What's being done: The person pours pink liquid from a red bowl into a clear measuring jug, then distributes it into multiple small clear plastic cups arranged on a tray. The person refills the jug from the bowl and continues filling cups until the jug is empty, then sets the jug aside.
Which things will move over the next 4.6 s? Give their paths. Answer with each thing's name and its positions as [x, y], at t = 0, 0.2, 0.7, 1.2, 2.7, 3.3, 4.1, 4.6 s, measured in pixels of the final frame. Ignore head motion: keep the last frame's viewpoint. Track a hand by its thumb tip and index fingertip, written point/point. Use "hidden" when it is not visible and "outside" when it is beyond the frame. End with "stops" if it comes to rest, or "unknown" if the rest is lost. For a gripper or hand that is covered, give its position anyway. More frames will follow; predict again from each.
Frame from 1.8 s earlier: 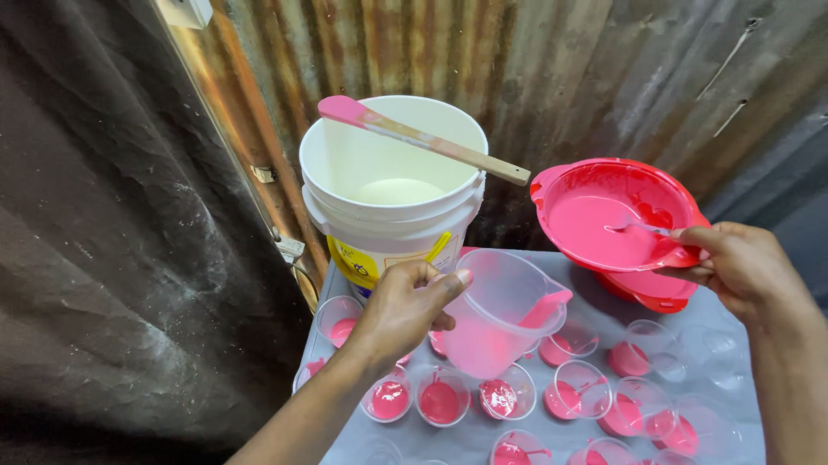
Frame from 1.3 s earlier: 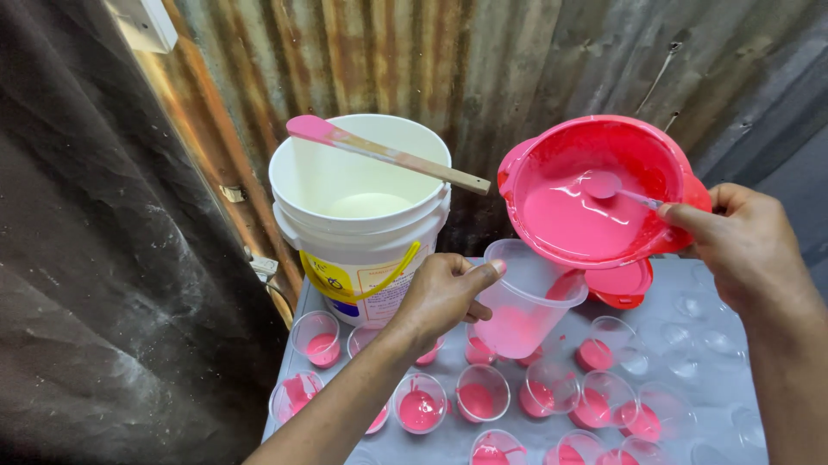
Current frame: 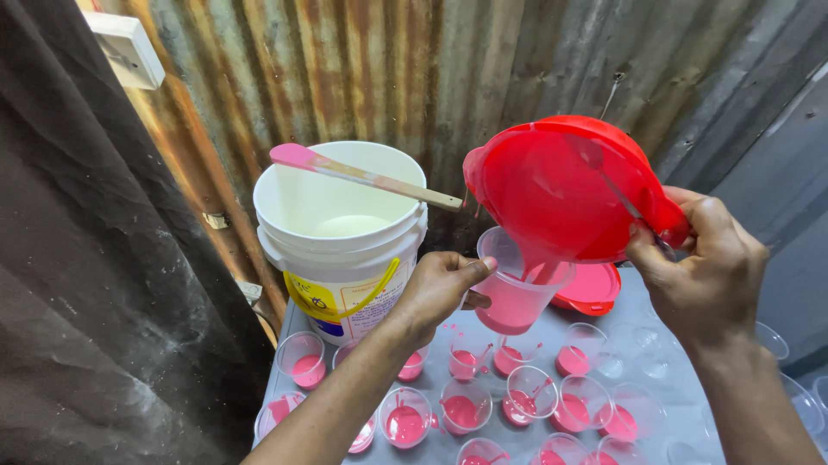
clear plastic measuring jug: [520, 282] [518, 276] [517, 266] [514, 262] [453, 295] [368, 313] outside outside
red plastic bowl with a spoon: [569, 191] [570, 192] [570, 192] [571, 191] [510, 278] [499, 284] stops
metal spoon: [618, 194] [618, 195] [614, 199] [604, 198] [519, 290] [496, 303] stops
left hand: [493, 259]/[470, 281] [493, 257]/[468, 278] [493, 257]/[476, 275] [494, 257]/[480, 274] [411, 307]/[413, 329] [317, 327]/[327, 337] outside outside
right hand: [645, 230]/[661, 203] [640, 234]/[659, 200] [624, 236]/[640, 218] [615, 234]/[627, 237] [532, 289]/[541, 297] [566, 264]/[573, 265] [509, 436]/[493, 426] [542, 461]/[522, 448]

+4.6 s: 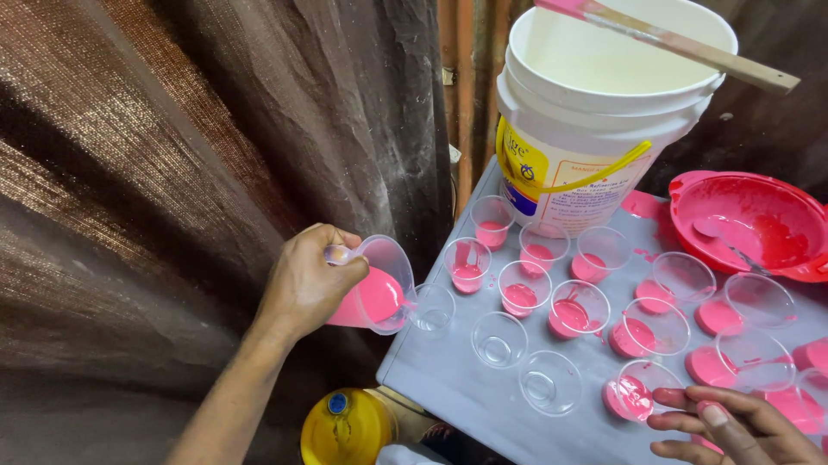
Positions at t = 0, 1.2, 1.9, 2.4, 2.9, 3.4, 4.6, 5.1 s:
clear plastic measuring jug: [373, 285] [387, 281] [385, 274] [373, 273] [393, 294] [450, 314] [475, 313] [479, 314]
left hand: [354, 261]/[355, 257] [368, 263]/[359, 263] [365, 253]/[363, 246] [350, 252]/[354, 244] [364, 265]/[359, 271] [441, 297]/[425, 277] [473, 300]/[452, 284] [475, 299]/[457, 279]
right hand: [711, 420]/[687, 397] [664, 445]/[651, 427] [615, 456]/[621, 463] [610, 460]/[607, 461] [604, 460]/[602, 458] [602, 457]/[599, 458] stops

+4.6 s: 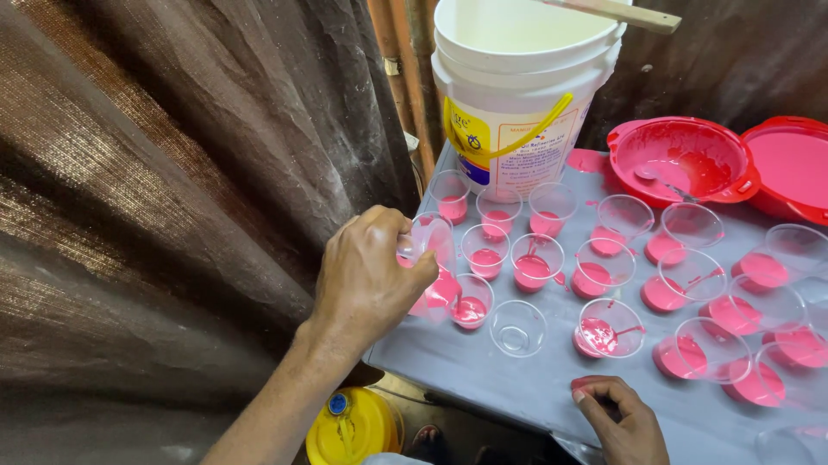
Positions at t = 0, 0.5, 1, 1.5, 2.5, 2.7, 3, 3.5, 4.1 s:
clear plastic measuring jug: [432, 267] [435, 268] [410, 266] [437, 277] [494, 292] [501, 298] [512, 284] [521, 274] [482, 274]
left hand: [428, 255]/[408, 245] [429, 253]/[412, 239] [385, 246]/[375, 248] [411, 250]/[398, 262] [495, 280]/[470, 265] [509, 275]/[481, 268] [529, 277]/[497, 264] [534, 270]/[504, 255] [471, 243]/[461, 234]
right hand: [579, 394]/[575, 398] [578, 394]/[575, 399] [578, 396]/[574, 400] [576, 395]/[572, 402] [499, 393]/[500, 366] [505, 396]/[506, 373] [514, 395]/[514, 379] stops

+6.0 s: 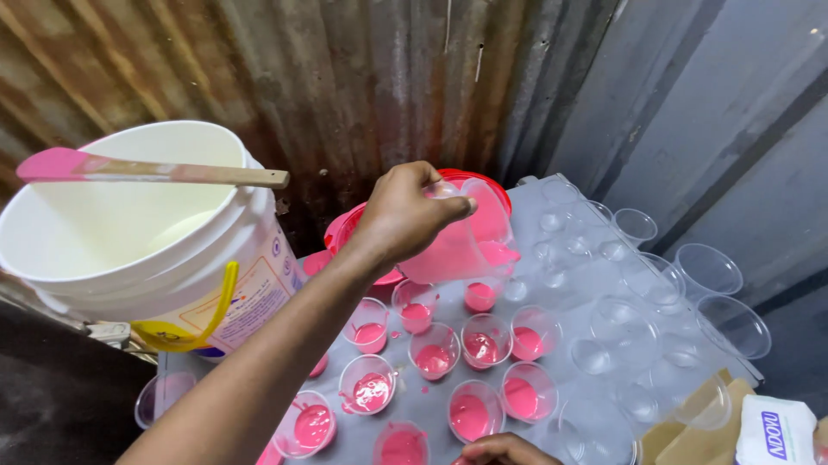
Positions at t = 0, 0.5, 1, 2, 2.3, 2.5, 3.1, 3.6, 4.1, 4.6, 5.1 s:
clear plastic measuring jug: [463, 239] [507, 238] [497, 198] [485, 208] [465, 186] [435, 181] [399, 186] [399, 187] [405, 195] [438, 205] [467, 202]
red plastic bowl: [479, 189] [479, 189] [479, 189] [479, 189] [479, 189] [479, 189] [471, 215] [477, 214] [494, 181] [537, 135] [541, 122]
left hand: [470, 205]/[447, 204] [542, 208]/[531, 195] [566, 209]/[573, 203] [487, 179]/[463, 183] [440, 153]/[427, 171] [410, 157]/[405, 176] [374, 172]/[374, 190] [374, 173]/[373, 192] [378, 182]/[378, 197] [414, 184]/[406, 201] [442, 181]/[428, 199]

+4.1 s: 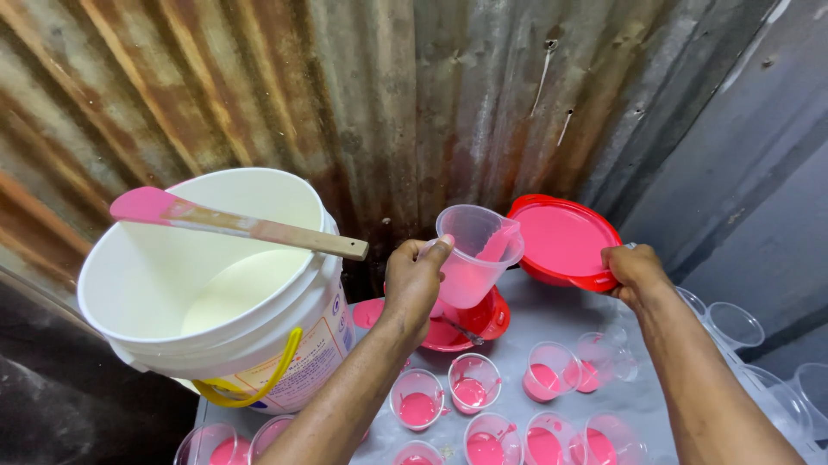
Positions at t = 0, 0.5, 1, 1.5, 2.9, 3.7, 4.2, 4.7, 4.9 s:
clear plastic measuring jug: [475, 256] [512, 273] [544, 273] [546, 278] [537, 271] [527, 268] [520, 271] [517, 259] [515, 259]
red plastic bowl: [564, 242] [621, 202] [634, 194] [637, 180] [618, 164] [598, 183] [581, 217] [578, 267] [571, 273]
left hand: [449, 240]/[445, 254] [487, 247]/[477, 264] [517, 246]/[500, 264] [520, 251]/[512, 269] [507, 252]/[499, 269] [493, 260]/[483, 273] [481, 266]/[477, 276] [477, 249]/[469, 264] [478, 249]/[468, 265]
right hand: [596, 263]/[605, 262] [679, 212]/[683, 212] [696, 201]/[709, 203] [700, 183]/[713, 186] [682, 166]/[681, 177] [656, 188]/[659, 192] [630, 231]/[625, 229] [588, 270]/[597, 270] [581, 279]/[589, 278]

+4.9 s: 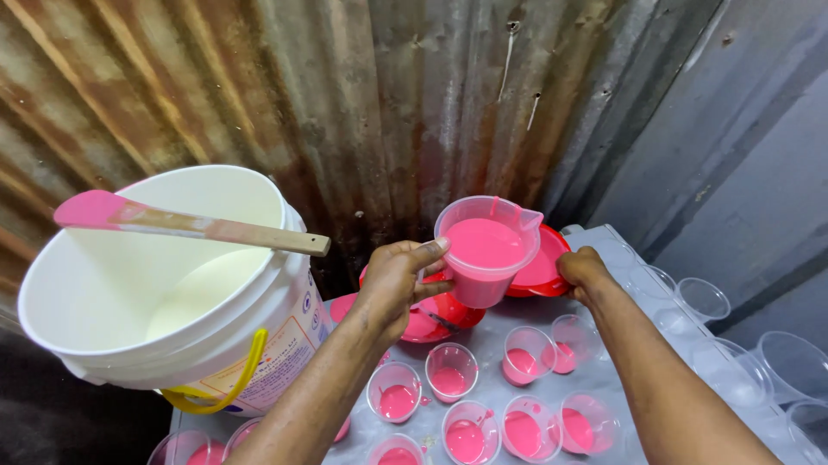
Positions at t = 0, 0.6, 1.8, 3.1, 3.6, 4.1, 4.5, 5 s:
clear plastic measuring jug: [485, 249] [491, 263] [525, 281] [536, 278] [542, 275] [554, 277] [550, 272] [543, 266]
red plastic bowl: [540, 261] [589, 264] [589, 264] [589, 264] [589, 264] [589, 264] hidden hidden
left hand: [447, 241]/[440, 257] [458, 250]/[441, 257] [513, 251]/[498, 253] [512, 247]/[501, 251] [530, 240]/[499, 250] [542, 241]/[512, 248] [536, 231]/[507, 242] [534, 229]/[503, 242]
right hand: [557, 264]/[566, 263] [583, 265]/[582, 257] outside/[752, 457] unknown

